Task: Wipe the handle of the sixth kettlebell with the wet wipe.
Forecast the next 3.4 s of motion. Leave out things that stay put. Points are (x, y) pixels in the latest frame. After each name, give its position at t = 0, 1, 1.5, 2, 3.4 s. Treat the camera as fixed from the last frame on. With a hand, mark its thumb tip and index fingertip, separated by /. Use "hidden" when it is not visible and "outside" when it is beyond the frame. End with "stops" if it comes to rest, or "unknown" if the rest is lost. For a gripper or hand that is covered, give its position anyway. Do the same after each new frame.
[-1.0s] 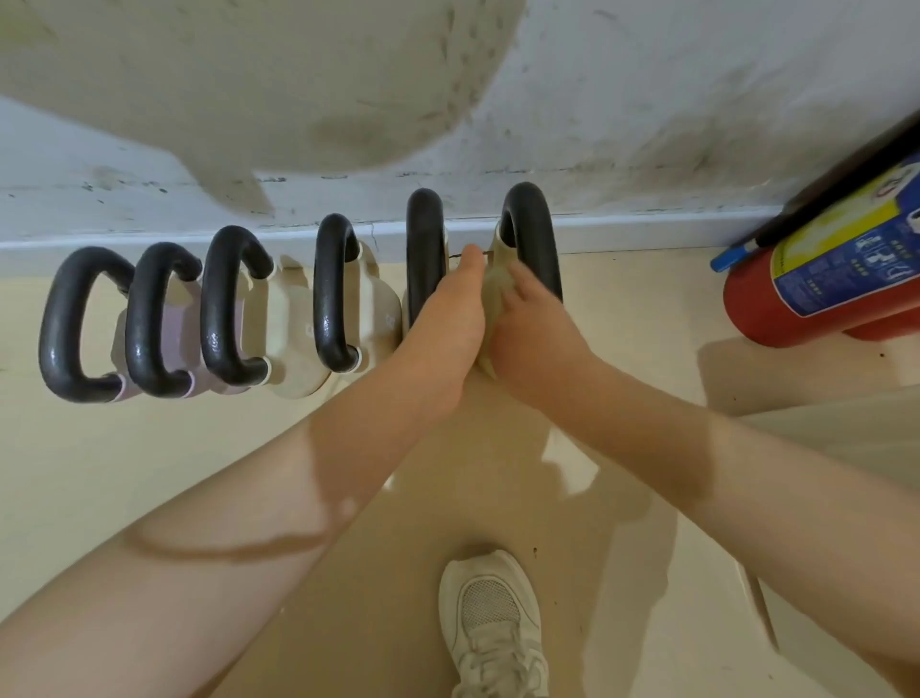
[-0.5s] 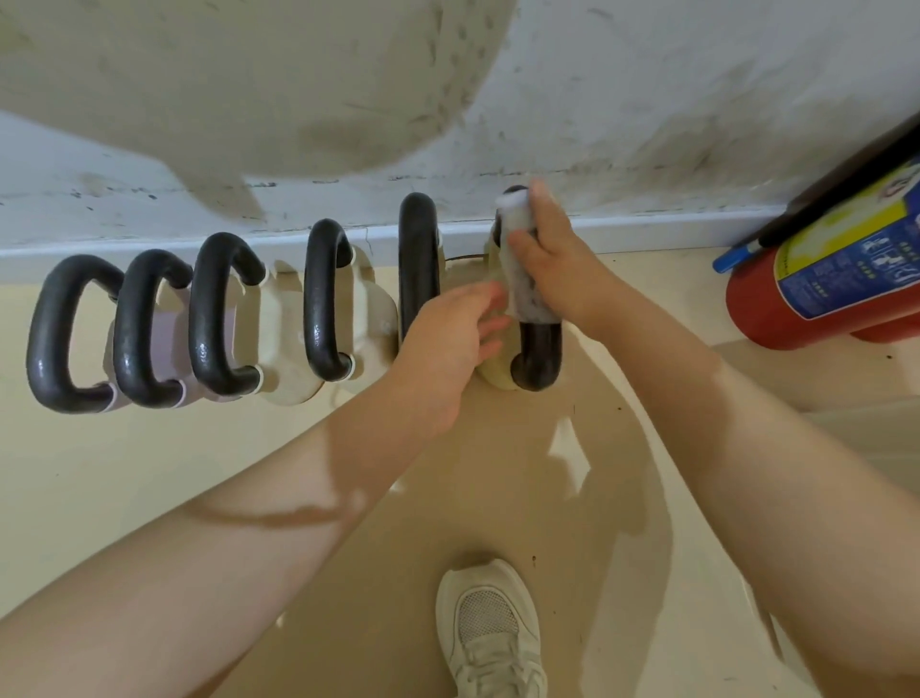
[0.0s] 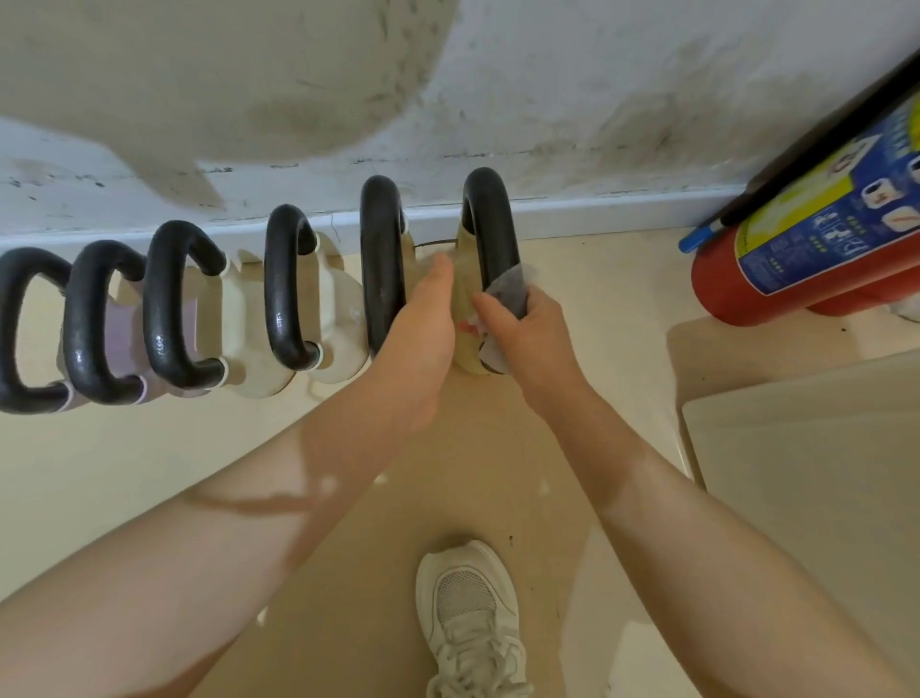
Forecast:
white wet wipe: (505, 298) (503, 284) (502, 277) hidden outside
left hand: (449, 259)/(481, 280) (373, 288)/(380, 251) (402, 290)/(386, 281) (193, 312)/(126, 277) outside
right hand: (471, 297)/(480, 299) (476, 358)/(459, 356) (483, 272)/(504, 258) (231, 302)/(286, 295) outside/(898, 193)

